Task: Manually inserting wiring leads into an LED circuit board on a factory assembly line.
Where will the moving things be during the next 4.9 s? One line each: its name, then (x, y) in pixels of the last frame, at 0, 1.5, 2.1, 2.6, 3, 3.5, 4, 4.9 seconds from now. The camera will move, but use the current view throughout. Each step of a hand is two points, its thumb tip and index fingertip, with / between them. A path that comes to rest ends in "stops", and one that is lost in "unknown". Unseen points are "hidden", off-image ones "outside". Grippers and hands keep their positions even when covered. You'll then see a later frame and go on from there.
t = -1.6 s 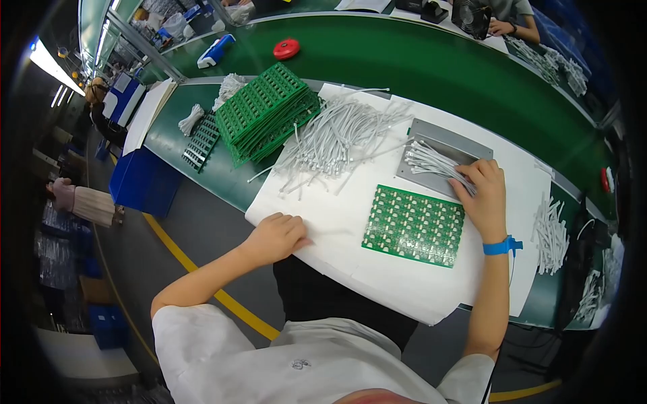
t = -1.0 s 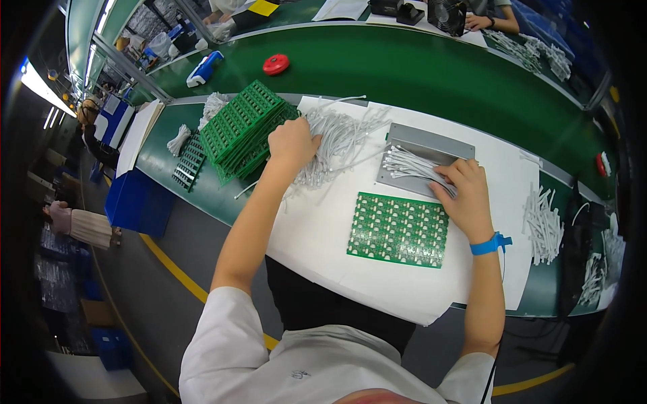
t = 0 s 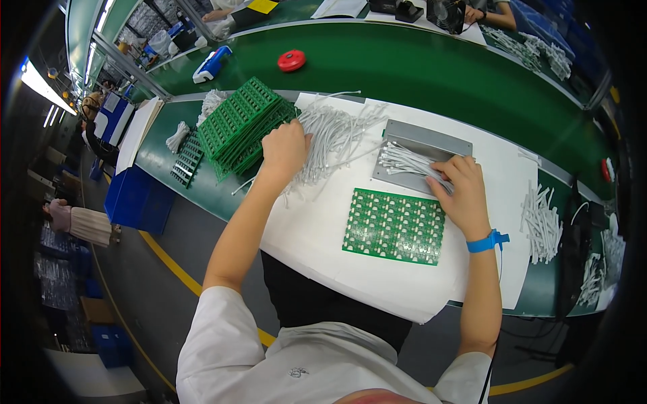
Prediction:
bunch of white wire leads: hidden (298, 120) (258, 106) (301, 133) (307, 139) (281, 122) (282, 123) (348, 118)
left hand: (307, 138)/(295, 134) (301, 133)/(297, 116) (278, 106)/(278, 91) (314, 137)/(298, 133) (316, 151)/(307, 147) (291, 127)/(296, 132) (278, 127)/(277, 127) (319, 63)/(327, 99)
right hand: (433, 181)/(437, 170) (433, 181)/(436, 170) (433, 181)/(436, 170) (433, 181)/(437, 170) (433, 181)/(437, 170) (433, 180)/(437, 169) (434, 180)/(437, 170) (455, 167)/(442, 146)

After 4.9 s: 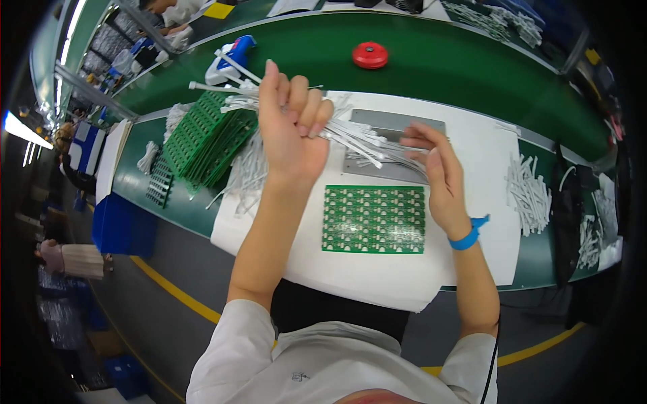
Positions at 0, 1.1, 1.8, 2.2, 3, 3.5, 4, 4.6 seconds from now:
bunch of white wire leads: (303, 115) (402, 123) (410, 117) (402, 129) (380, 149) (399, 154) (401, 148) (392, 148)
left hand: (265, 62)/(279, 99) (430, 99)/(426, 142) (429, 90)/(423, 143) (421, 106)/(426, 154) (359, 129)/(353, 121) (387, 152)/(390, 149) (385, 178)/(395, 153) (368, 164)/(380, 151)
right hand: (427, 150)/(411, 130) (468, 148)/(440, 120) (479, 142)/(439, 119) (472, 147)/(439, 127) (413, 164)/(416, 153) (416, 162)/(412, 143) (416, 164)/(413, 158) (412, 162)/(412, 158)

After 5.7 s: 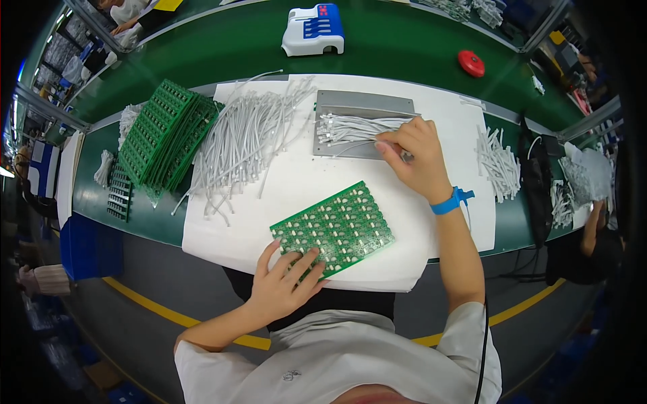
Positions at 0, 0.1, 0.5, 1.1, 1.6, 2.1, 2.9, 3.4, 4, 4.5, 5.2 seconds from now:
green circuit board panel with white connectors: (333, 231) (334, 230) (336, 224) (391, 54) (372, 81) (375, 82) (376, 83) (375, 85) (374, 81) (370, 73) (379, 84)
left hand: (321, 279)/(318, 262) (316, 272)/(310, 260) (302, 239)/(292, 229) (364, 52)/(322, 8) (351, 63)/(342, 58) (355, 70)/(346, 66) (358, 69)/(348, 65) (356, 72)/(347, 68) (356, 59)/(349, 58) (347, 49)/(345, 52) (352, 59)/(351, 68)
right hand: (383, 149)/(384, 143) (389, 151)/(390, 146) (396, 160)/(384, 190) (437, 82)/(424, 77) (407, 106)/(404, 105) (410, 108)/(409, 108) (411, 110)/(410, 108) (408, 111)/(409, 110) (417, 97)/(414, 116) (419, 101)/(416, 113) (426, 106)/(423, 108)

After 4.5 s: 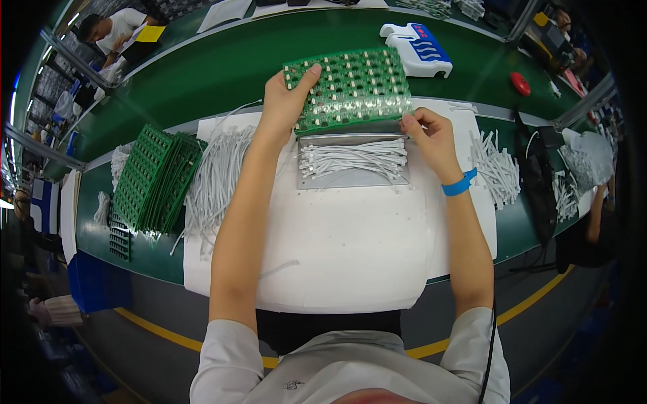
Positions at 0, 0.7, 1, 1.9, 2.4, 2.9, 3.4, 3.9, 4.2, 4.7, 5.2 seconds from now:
green circuit board panel with white connectors: (350, 91) (360, 102) (311, 47) (376, 124) (363, 82) (378, 90) (358, 107) (360, 105) (358, 105) (357, 100) (357, 99)
thin green board edge strip: hidden (359, 135) (374, 103) hidden hidden hidden hidden hidden hidden hidden hidden
left hand: (321, 70)/(321, 73) (328, 80)/(329, 89) (272, 56)/(282, 63) (340, 96)/(341, 89) (334, 74)/(337, 65) (342, 98)/(339, 96) (327, 121)/(314, 109) (329, 117)/(320, 115) (326, 118)/(317, 117) (323, 86)/(304, 115) (328, 80)/(324, 104)
right hand: (403, 115)/(402, 127) (411, 121)/(408, 123) (423, 109)/(419, 109) (418, 113)/(408, 114) (449, 102)/(403, 113) (418, 107)/(415, 103) (399, 120)/(402, 113) (406, 116)/(408, 107) (403, 117)/(406, 109) (405, 111)/(399, 112) (404, 111)/(397, 111)

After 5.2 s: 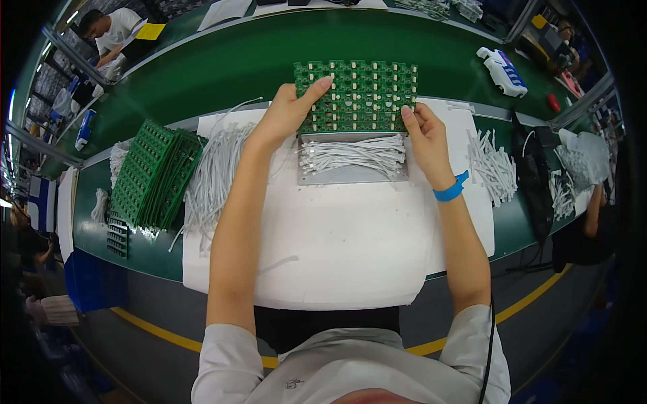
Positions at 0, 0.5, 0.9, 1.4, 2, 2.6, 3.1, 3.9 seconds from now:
green circuit board panel with white connectors: (356, 97) (352, 102) (347, 92) (328, 58) (338, 67) (351, 92) (392, 231) (361, 237)
thin green board edge strip: hidden hidden (348, 123) (364, 104) (335, 128) hidden hidden hidden
left hand: (328, 78)/(323, 102) (324, 84)/(319, 102) (313, 72)/(318, 85) (290, 56)/(299, 65) (264, 44)/(299, 51) (287, 111)/(315, 120) (285, 268)/(282, 254) (326, 274)/(327, 270)
right hand: (402, 109)/(395, 109) (398, 113)/(393, 108) (404, 112)/(400, 109) (424, 105)/(416, 107) (408, 106)/(410, 106) (427, 167)/(369, 137) (417, 221)/(411, 213) (355, 271)/(352, 240)

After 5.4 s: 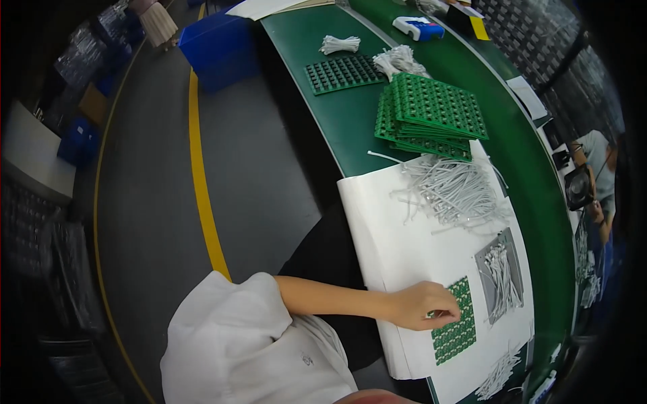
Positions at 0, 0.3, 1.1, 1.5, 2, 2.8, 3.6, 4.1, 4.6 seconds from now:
red round plastic device: hidden (465, 371) (414, 331) (324, 80) (302, 33) (295, 8) stops
left hand: (449, 323)/(452, 321) (406, 385)/(462, 342) (397, 361)/(443, 297) (341, 104)/(306, 70) (310, 43)/(275, 32) (316, 46)/(300, 37) (304, 43)/(281, 40) stops
right hand: outside (467, 381)/(493, 355) (399, 355)/(468, 321) (434, 364)/(452, 360) (427, 356)/(439, 361) (429, 359)/(440, 362) (409, 368)/(430, 371) (429, 366)/(439, 369) (423, 372)/(435, 374)

